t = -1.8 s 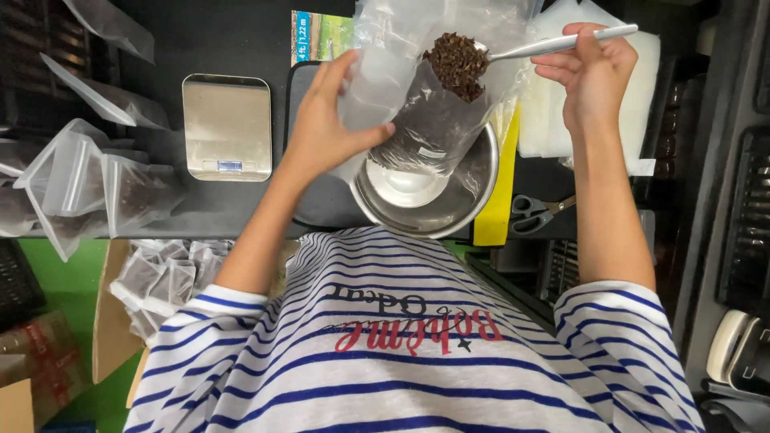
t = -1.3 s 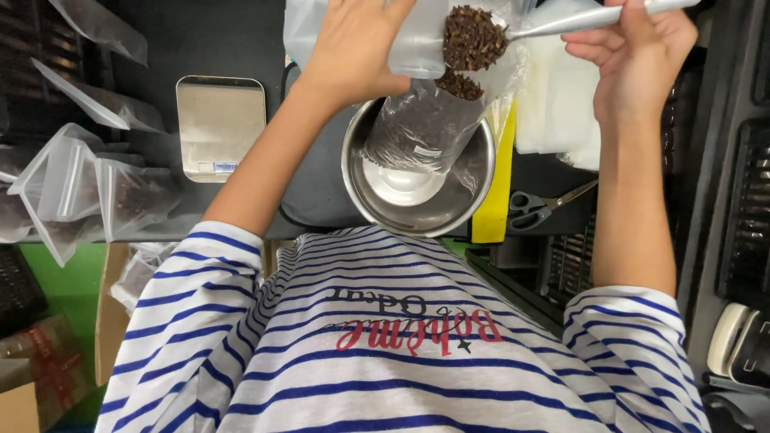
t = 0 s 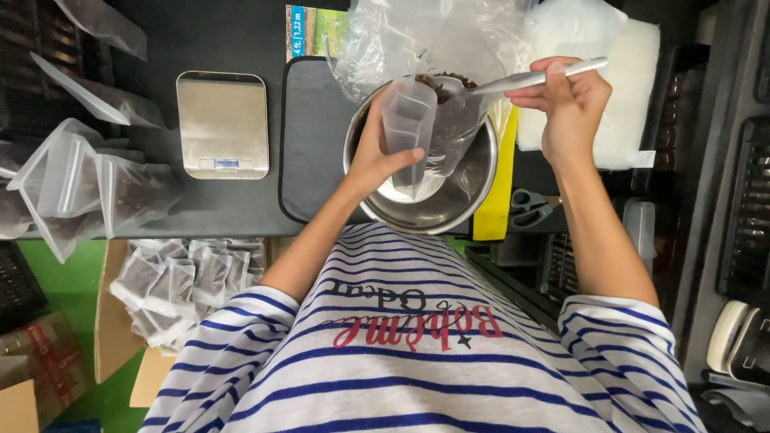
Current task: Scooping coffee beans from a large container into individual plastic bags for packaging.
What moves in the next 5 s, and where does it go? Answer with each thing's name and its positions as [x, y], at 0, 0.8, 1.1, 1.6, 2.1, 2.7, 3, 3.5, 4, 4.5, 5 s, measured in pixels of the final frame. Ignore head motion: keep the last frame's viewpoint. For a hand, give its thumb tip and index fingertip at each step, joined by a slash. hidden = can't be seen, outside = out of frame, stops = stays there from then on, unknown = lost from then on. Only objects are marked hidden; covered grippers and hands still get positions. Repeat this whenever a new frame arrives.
metal spoon: [505, 84] [559, 34] [550, 42] [491, 65] [508, 95] [538, 56] [576, 34] [549, 78] [514, 60] stops
small frosted zip pouch: [409, 130] [384, 43] [437, 49] [409, 138] [423, 148] [398, 100] [401, 63] [417, 57] [384, 102] [402, 130] [319, 121]
left hand: [422, 148]/[398, 83] [399, 86]/outside [443, 95]/outside [430, 164]/[387, 104] [440, 171]/[401, 109] [412, 130]/[390, 52] [417, 101]/[394, 12] [432, 100]/[389, 3] [406, 131]/[363, 46] [419, 169]/[373, 85] [349, 150]/[282, 89]
right hand: [553, 59]/[531, 68] [627, 9]/[602, 16] [609, 49]/[579, 36] [511, 61]/[496, 62] [544, 78]/[524, 83] [602, 39]/[578, 43] [645, 20]/[618, 24] [601, 114]/[586, 96] [515, 126]/[518, 111] [497, 133]/[504, 131] [514, 93]/[514, 91]

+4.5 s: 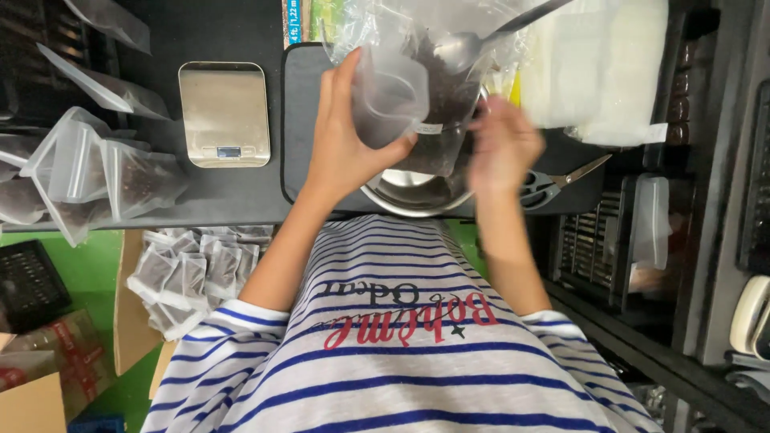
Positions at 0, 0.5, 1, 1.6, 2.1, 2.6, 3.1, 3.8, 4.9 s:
metal spoon: [505, 29] [505, 29] [505, 29] [510, 42] [492, 99] [485, 122] [458, 125] [489, 105] [513, 87]
small frosted zip pouch: [390, 99] [309, 97] [311, 82] [311, 82] [311, 82] [311, 82] [311, 82] [311, 82] [363, 82]
large clear bag of beans: [443, 102] [443, 102] [443, 102] [444, 111] [447, 105] [444, 124] [442, 113] [446, 83] [456, 99]
left hand: [409, 139]/[358, 53] [340, 126]/[272, 66] [334, 106]/[246, 52] [427, 154]/[402, 103] [426, 150]/[413, 83] [441, 171]/[385, 92] [445, 161]/[384, 86] [451, 145]/[393, 75] [389, 121]/[337, 31]
right hand: [493, 107]/[499, 104] [513, 71]/[512, 70] [514, 73]/[545, 26] [447, 137]/[498, 71] [510, 114]/[502, 98] [501, 146]/[494, 128] [469, 158]/[461, 145] [526, 101]/[502, 102] [584, 96]/[555, 91]

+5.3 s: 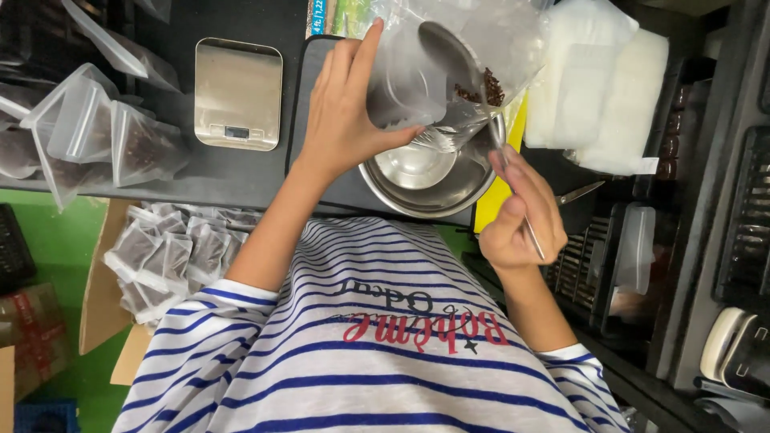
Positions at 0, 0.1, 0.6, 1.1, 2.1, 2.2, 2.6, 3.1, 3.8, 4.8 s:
metal spoon: [491, 120] [527, 125] [577, 122] [497, 189] [458, 234] [450, 234] [484, 218] [497, 189] [477, 194] [406, 187]
small frosted zip pouch: [399, 87] [399, 93] [383, 100] [363, 123] [396, 136] [396, 142] [400, 148] [423, 136] [372, 134] [347, 147]
left hand: [420, 128]/[377, 25] [417, 132]/[378, 34] [411, 142]/[346, 60] [389, 180]/[422, 74] [359, 127]/[375, 97] [362, 127]/[384, 108] [359, 129]/[382, 102] [410, 190]/[416, 73] [366, 171]/[370, 87] [351, 179]/[337, 107]
right hand: [520, 198]/[517, 167] [557, 219]/[560, 185] [610, 201]/[611, 173] [550, 221]/[531, 203] [466, 331]/[466, 288] [451, 323]/[453, 282] [524, 272]/[498, 248] [542, 226]/[578, 218] [502, 214]/[493, 207] [411, 202]/[407, 194]

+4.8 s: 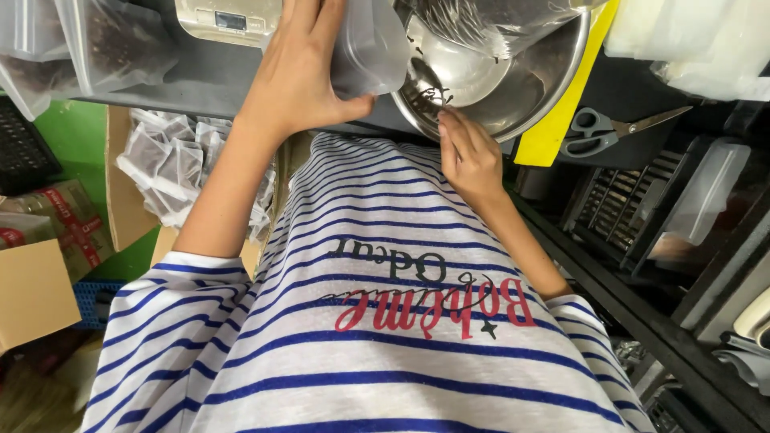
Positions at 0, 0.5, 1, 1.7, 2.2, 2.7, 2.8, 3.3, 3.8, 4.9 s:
metal spoon: [440, 106] [438, 101] [457, 105] [700, 84] [691, 105] outside outside outside [697, 32] outside
small frosted zip pouch: [367, 48] [356, 41] [351, 21] [351, 21] [351, 21] [366, 44] [372, 43] [397, 5] outside outside
left hand: [371, 94]/outside [362, 86]/outside [388, 68]/outside [383, 90]/outside [398, 72]/outside [395, 81]/outside [402, 86]/outside [429, 59]/outside [498, 17]/outside outside
right hand: [445, 126]/[442, 115] [437, 124]/[435, 112] [491, 120]/[476, 117] [759, 103]/[739, 96] [743, 127]/[701, 124] [722, 13]/outside outside outside [722, 172]/[729, 123] outside

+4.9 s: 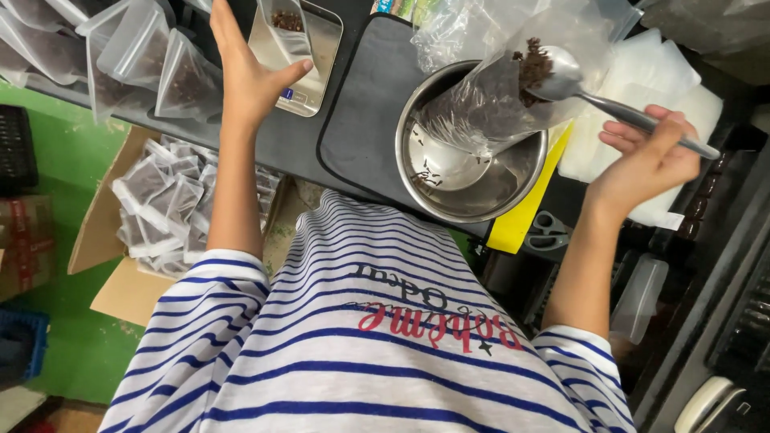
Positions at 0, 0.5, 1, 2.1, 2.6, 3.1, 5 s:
metal spoon: [614, 108] [637, 115] [625, 121] [578, 97] [642, 115] [658, 131] [487, 199]
small frosted zip pouch: [288, 26] [288, 26] [340, 31] [412, 63] [461, 55] [388, 38] hidden
left hand: [310, 61]/outside [309, 59]/outside [355, 63]/outside [416, 105]/[402, 7] [452, 103]/[451, 0] [396, 70]/outside unknown
right hand: [679, 120]/[646, 114] [710, 137]/[675, 127] [697, 150]/[663, 137] [631, 95]/[603, 92] [709, 142]/[678, 131] [672, 204]/[672, 179] [503, 209]/[497, 203]

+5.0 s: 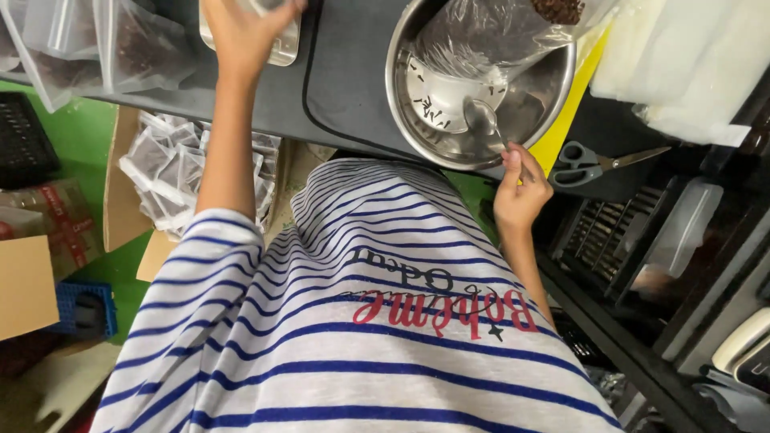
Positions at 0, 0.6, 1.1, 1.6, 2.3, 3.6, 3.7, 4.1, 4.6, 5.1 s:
metal spoon: [497, 142] [448, 119] [451, 142] [473, 143] [443, 134] [579, 21] [590, 18] [644, 1] outside [633, 2]
small frosted zip pouch: hidden [373, 134] [381, 135] [382, 133] [380, 135] [311, 25] [338, 18] outside outside outside
right hand: [515, 153]/[509, 145] [456, 150]/[451, 136] [471, 167]/[464, 156] [483, 180]/[481, 165] [455, 156]/[449, 146] outside/[616, 23] outside/[581, 2] [733, 23]/[699, 10] [669, 28]/outside [710, 20]/outside

